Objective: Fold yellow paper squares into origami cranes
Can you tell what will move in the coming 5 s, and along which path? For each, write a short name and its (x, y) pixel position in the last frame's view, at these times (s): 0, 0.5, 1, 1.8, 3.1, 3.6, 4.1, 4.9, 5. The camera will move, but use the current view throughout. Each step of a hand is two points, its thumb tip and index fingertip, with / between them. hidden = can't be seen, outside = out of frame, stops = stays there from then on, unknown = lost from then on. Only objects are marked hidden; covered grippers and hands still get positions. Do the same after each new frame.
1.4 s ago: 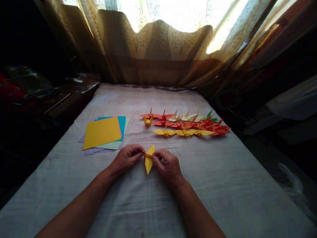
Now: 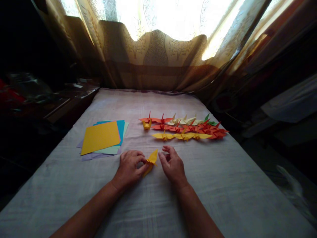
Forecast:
yellow origami crane: (151, 161) (152, 159) (150, 159) (149, 154) (165, 106) (168, 115) stops
left hand: (148, 165)/(147, 165) (148, 158)/(145, 161) (146, 156)/(143, 152) (142, 154)/(140, 151) (161, 103)/(159, 102) (164, 112)/(162, 112) (165, 109)/(163, 108) (101, 159)/(106, 151) (99, 159)/(101, 149)
right hand: (160, 153)/(162, 149) (158, 155)/(157, 161) (161, 155)/(161, 162) (161, 149)/(161, 160) (183, 146)/(176, 148) (183, 144)/(176, 147) (183, 144)/(176, 147) (179, 148)/(178, 146) (179, 149)/(178, 145)

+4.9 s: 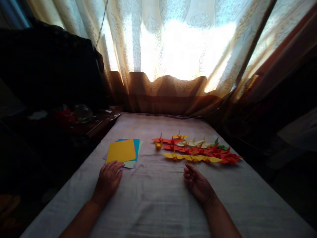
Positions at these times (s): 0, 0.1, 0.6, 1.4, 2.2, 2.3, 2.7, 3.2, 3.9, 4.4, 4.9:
yellow paper square: (121, 151) (121, 151) (121, 151) (123, 153) (124, 157) (126, 156) (150, 168) (152, 173) (155, 176) stops
left hand: (120, 171)/(125, 164) (118, 170)/(120, 162) (121, 170)/(122, 162) (120, 166)/(121, 164) (117, 167)/(117, 167) (115, 165)/(116, 166) (134, 182)/(138, 181) (138, 168)/(140, 158) (154, 197)/(156, 190) (146, 186)/(154, 181) (151, 189)/(158, 182)
right hand: (188, 168)/(187, 166) (188, 168)/(187, 165) (188, 169)/(188, 164) (188, 169)/(187, 164) (187, 168)/(186, 165) (186, 169)/(185, 165) (183, 168)/(182, 164) (183, 167)/(181, 165) (174, 187)/(165, 178) (170, 183)/(166, 182) (166, 176)/(166, 179)

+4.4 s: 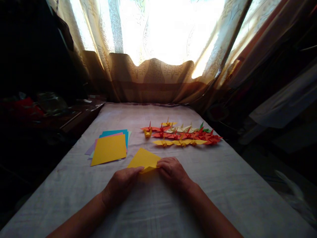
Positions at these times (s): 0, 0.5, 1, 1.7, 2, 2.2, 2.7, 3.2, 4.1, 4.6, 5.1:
left hand: (136, 175)/(144, 169) (142, 177)/(149, 170) (148, 187)/(151, 169) (147, 186)/(151, 170) (147, 186)/(151, 170) (147, 186)/(151, 170) (148, 185)/(151, 169) (147, 185)/(151, 170) (145, 188)/(150, 174) (117, 201)/(128, 180) (128, 180)/(129, 171)
right hand: (160, 169)/(156, 169) (157, 163)/(156, 165) (156, 159)/(155, 158) (157, 159)/(155, 160) (157, 159)/(155, 160) (158, 158)/(156, 160) (155, 167)/(155, 159) (170, 163)/(167, 157) (160, 171)/(155, 169) (162, 171)/(156, 169) (163, 168)/(160, 164)

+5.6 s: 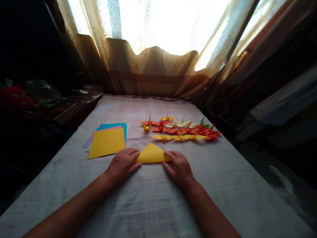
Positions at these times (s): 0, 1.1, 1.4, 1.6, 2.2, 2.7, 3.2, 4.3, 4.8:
yellow paper square: (152, 155) (154, 151) (152, 157) (150, 160) (147, 161) (146, 160) (146, 159) (149, 159) (149, 158)
left hand: (138, 163)/(140, 155) (141, 164)/(145, 153) (141, 166)/(146, 167) (136, 166)/(139, 168) (132, 169)/(134, 171) (136, 169)/(144, 164) (154, 186)/(153, 164) stops
right hand: (165, 162)/(163, 153) (167, 163)/(163, 164) (156, 173)/(154, 171) (154, 178)/(151, 165) (161, 169)/(159, 170) (157, 160)/(158, 163) (157, 158)/(155, 157) (166, 153)/(164, 154) (157, 172)/(153, 168)

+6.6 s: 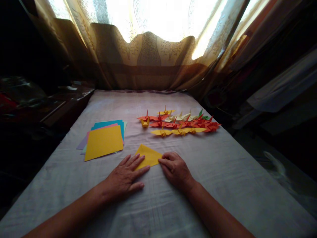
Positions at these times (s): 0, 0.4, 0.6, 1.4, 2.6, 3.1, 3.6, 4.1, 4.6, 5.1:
yellow paper square: (147, 157) (143, 159) (142, 161) (151, 149) (152, 158) stops
left hand: (144, 185)/(150, 167) (122, 192)/(134, 175) (112, 193)/(125, 177) (136, 157)/(138, 151) (142, 166)/(143, 164) (157, 182)/(160, 165) (159, 186)/(159, 163) stops
right hand: (163, 163)/(157, 161) (164, 162)/(159, 162) (163, 162)/(162, 162) (167, 154)/(165, 151) unknown

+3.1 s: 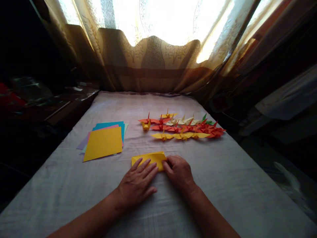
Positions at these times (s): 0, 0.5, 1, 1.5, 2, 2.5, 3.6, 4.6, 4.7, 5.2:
yellow paper square: (150, 161) (150, 161) (150, 160) (149, 160) (150, 160) (151, 162) (150, 163) (157, 166) (158, 171) (154, 168)
left hand: (155, 189)/(159, 170) (156, 193)/(158, 168) (156, 192)/(157, 168) (156, 191)/(157, 168) (156, 191)/(157, 168) (153, 193)/(156, 173) (145, 172)/(142, 153) (141, 183)/(144, 157) (140, 178)/(146, 160) (137, 174)/(147, 172)
right hand: (165, 161)/(166, 167) (165, 160)/(164, 153) (164, 159)/(165, 151) (162, 163)/(162, 167) (163, 166)/(165, 166) (168, 165)/(168, 166) (168, 164)/(167, 162) (166, 166)/(163, 162) (166, 168)/(166, 163) (165, 173)/(163, 165)

